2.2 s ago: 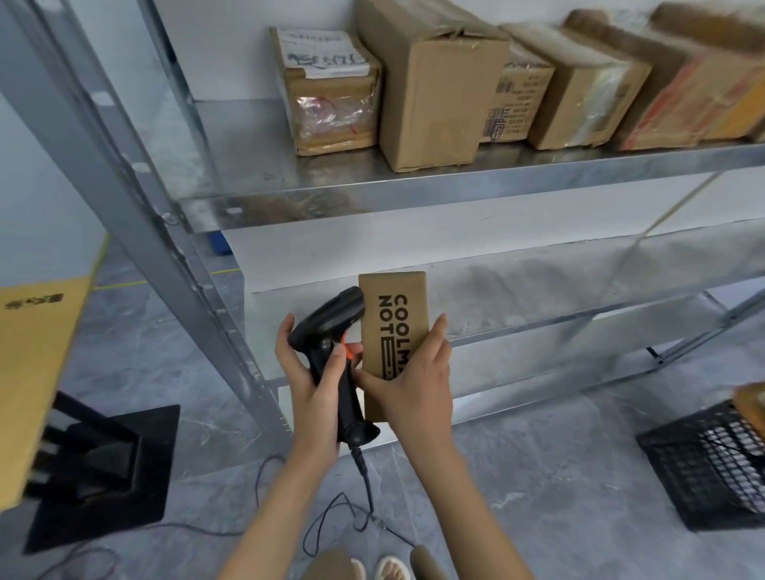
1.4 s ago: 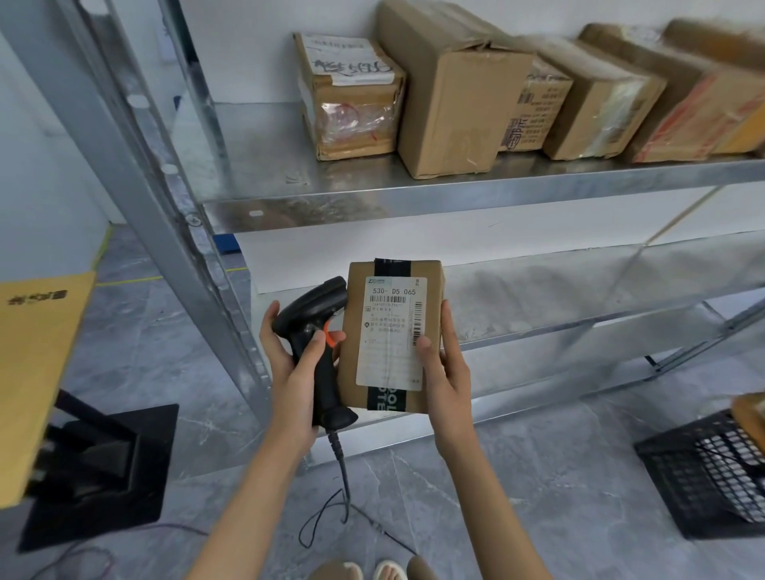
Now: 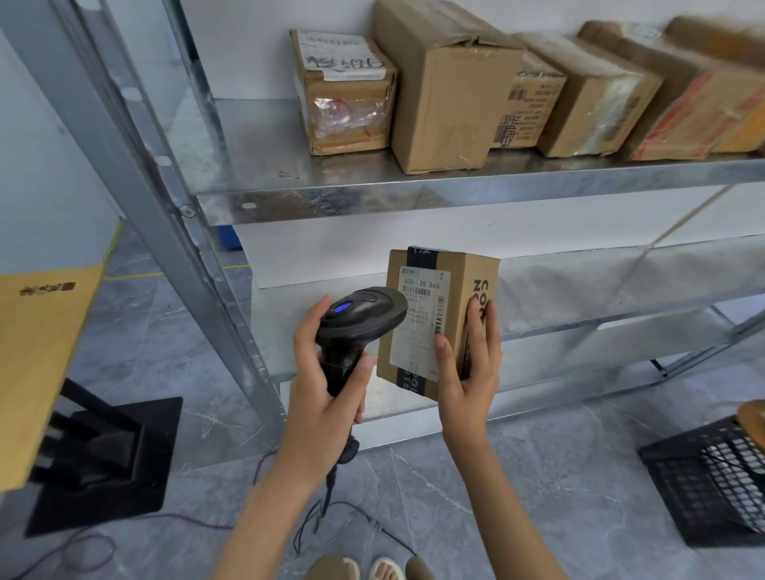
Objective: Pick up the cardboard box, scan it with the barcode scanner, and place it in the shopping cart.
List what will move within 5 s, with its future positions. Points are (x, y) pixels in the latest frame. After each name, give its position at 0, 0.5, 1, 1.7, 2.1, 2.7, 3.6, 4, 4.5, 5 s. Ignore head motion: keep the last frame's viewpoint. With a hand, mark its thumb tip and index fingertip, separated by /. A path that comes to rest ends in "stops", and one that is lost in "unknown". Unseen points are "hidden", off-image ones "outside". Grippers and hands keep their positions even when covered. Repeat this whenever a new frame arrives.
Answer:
black corded barcode scanner: (350, 341) (393, 334) (649, 315) outside outside outside outside outside outside outside
COOLMAN NOTE cardboard box: (436, 321) (485, 340) (708, 330) outside outside outside outside outside outside outside
left hand: (371, 362)/(333, 300) (408, 351)/(387, 297) (663, 335)/(655, 282) outside outside outside outside outside outside outside
right hand: (441, 337)/(474, 298) (492, 352)/(526, 320) (718, 340)/(758, 325) outside outside outside outside outside outside outside

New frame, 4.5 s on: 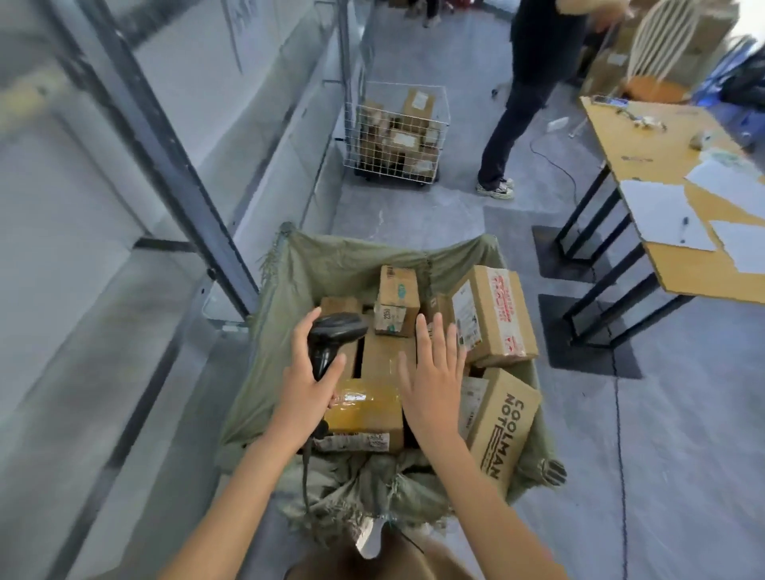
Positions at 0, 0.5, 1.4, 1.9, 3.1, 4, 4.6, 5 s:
black corded barcode scanner: (329, 344) outside hidden hidden hidden hidden hidden hidden
left hand: (343, 352)/(324, 307) outside unknown
right hand: (403, 355)/(424, 319) (302, 519)/(285, 456) unknown

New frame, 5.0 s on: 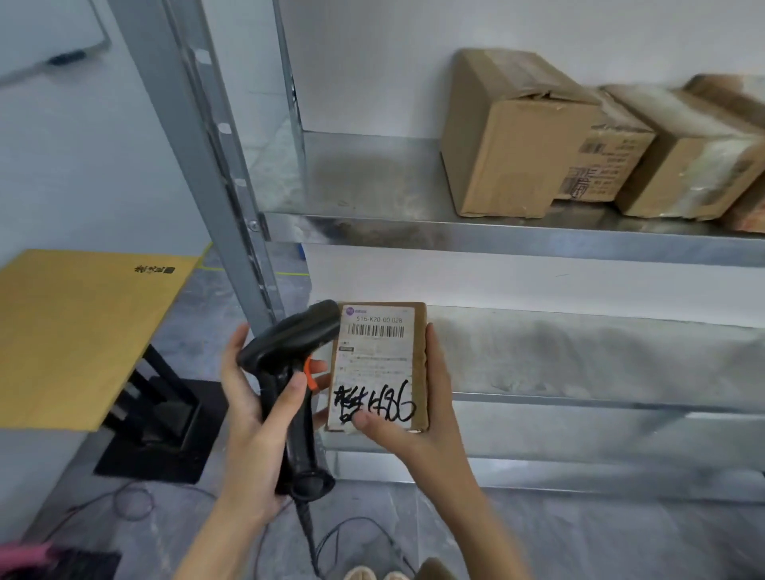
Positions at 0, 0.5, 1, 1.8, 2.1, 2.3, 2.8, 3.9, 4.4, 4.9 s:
black corded barcode scanner: (289, 374) (355, 391) (388, 363) (388, 354) (450, 365) (513, 372) outside outside outside outside
small taped cardboard box with handwritten label: (378, 366) (423, 392) (472, 367) (481, 379) (547, 418) (605, 434) outside outside outside outside
left hand: (306, 371)/(244, 322) (367, 390)/(337, 347) (402, 378)/(379, 324) (400, 372)/(385, 318) (457, 380)/(451, 326) (521, 385)/(520, 330) outside outside outside outside
right hand: (349, 421)/(428, 322) (387, 417)/(443, 357) (428, 389)/(488, 339) (434, 395)/(498, 350) (494, 421)/(576, 391) (552, 433)/(648, 413) outside outside outside outside

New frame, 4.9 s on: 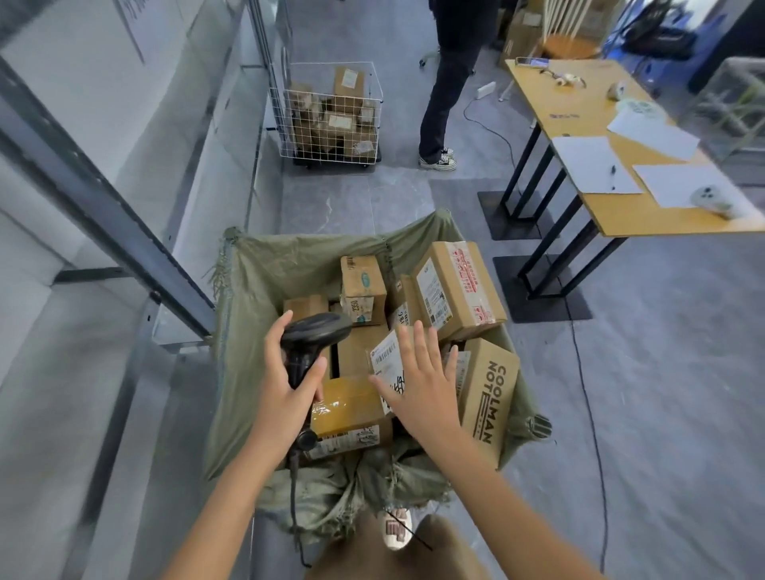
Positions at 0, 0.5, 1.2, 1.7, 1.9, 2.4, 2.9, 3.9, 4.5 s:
black corded barcode scanner: (308, 349) (292, 340) outside hidden hidden hidden hidden hidden hidden
left hand: (321, 357)/(291, 312) (307, 348)/(277, 302) outside unknown
right hand: (372, 372)/(405, 321) (359, 357)/(382, 304) outside/(241, 526) unknown

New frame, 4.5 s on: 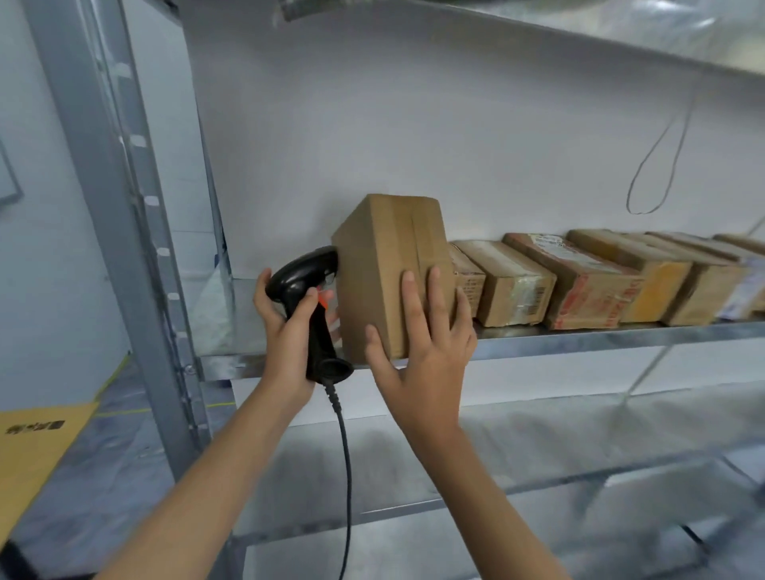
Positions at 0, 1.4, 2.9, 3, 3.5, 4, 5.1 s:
black corded barcode scanner: (305, 301) (272, 278) (346, 508) (351, 505) (344, 503) (356, 505) outside
tall cardboard box with scribbled 9866 label: (392, 277) (363, 283) (437, 461) (438, 455) (429, 447) (436, 456) outside
left hand: (316, 289)/(275, 266) (287, 271)/(235, 230) (362, 528)/(338, 459) (363, 532)/(342, 461) (360, 530)/(335, 460) (368, 532)/(344, 469) outside
right hand: (373, 324)/(408, 275) (339, 334)/(388, 258) (439, 486)/(474, 442) (440, 480)/(475, 436) (428, 470)/(463, 427) (436, 479)/(470, 435) outside

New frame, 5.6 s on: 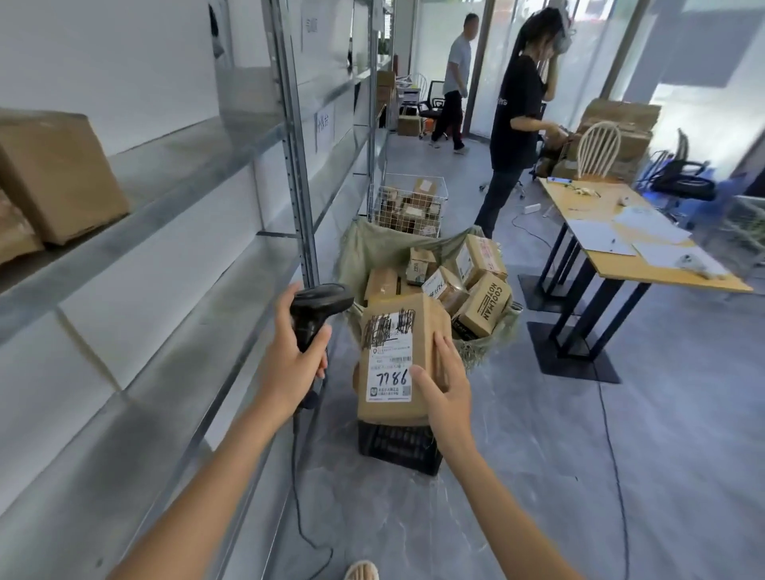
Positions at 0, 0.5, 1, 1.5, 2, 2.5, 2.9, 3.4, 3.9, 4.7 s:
black corded barcode scanner: (314, 319) (352, 246) (383, 206) (391, 218) (392, 217) (361, 225) (287, 301) outside hidden hidden
tall cardboard box with scribbled 9866 label: (404, 359) (405, 304) (438, 224) (451, 243) (449, 239) (448, 243) (448, 243) hidden hidden hidden
left hand: (325, 324)/(306, 282) (359, 254)/(347, 221) (388, 215)/(381, 186) (399, 221)/(385, 201) (395, 224)/(390, 196) (366, 232)/(354, 206) (295, 304)/(267, 281) outside unknown
right hand: (413, 366)/(437, 328) (410, 299)/(429, 277) (442, 217)/(458, 205) (442, 232)/(450, 224) (438, 227)/(447, 220) (397, 223)/(400, 209) (322, 287)/(307, 264) outside unknown

